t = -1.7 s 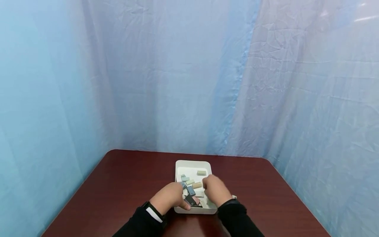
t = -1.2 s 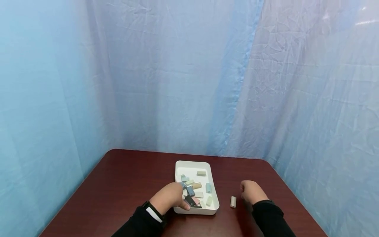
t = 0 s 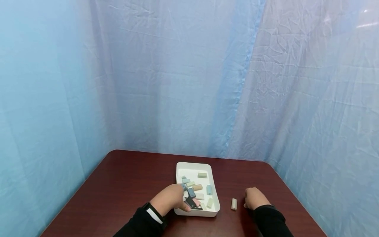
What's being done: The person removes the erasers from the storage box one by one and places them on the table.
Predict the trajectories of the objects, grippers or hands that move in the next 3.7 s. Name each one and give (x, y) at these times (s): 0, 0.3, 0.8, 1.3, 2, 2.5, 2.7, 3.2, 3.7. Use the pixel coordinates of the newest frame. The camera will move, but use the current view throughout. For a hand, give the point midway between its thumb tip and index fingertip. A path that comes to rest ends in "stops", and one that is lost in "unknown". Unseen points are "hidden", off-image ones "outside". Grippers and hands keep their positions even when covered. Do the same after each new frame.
black eraser: (191, 203) (191, 203) (191, 203) (190, 199) (190, 199) (191, 197) (193, 194) hidden hidden
right hand: (245, 200) (235, 187) (200, 192) (191, 201) (188, 202) (192, 202) (194, 199) (220, 187) (248, 195)

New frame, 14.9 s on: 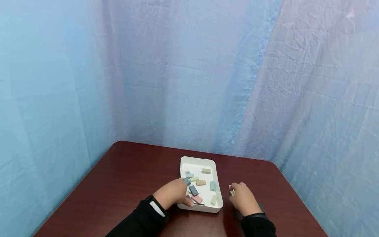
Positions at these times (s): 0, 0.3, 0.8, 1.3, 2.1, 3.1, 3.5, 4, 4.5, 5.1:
large white eraser: (233, 192) (243, 204) (246, 212) (246, 212) hidden (250, 215) stops
pink eraser: (198, 199) (198, 199) (198, 199) (198, 199) (198, 199) (198, 199) (198, 199) (197, 198) (198, 195) (208, 191)
right hand: (230, 193) (241, 205) (246, 213) (246, 214) unknown

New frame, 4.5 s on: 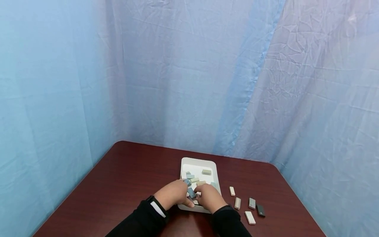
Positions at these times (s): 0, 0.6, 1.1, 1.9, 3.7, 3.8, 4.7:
pink eraser: (198, 196) (208, 193) (230, 193) (252, 214) (256, 217) (256, 217) (259, 221)
right hand: (196, 197) (205, 192) (227, 194) (252, 214) (255, 216) unknown

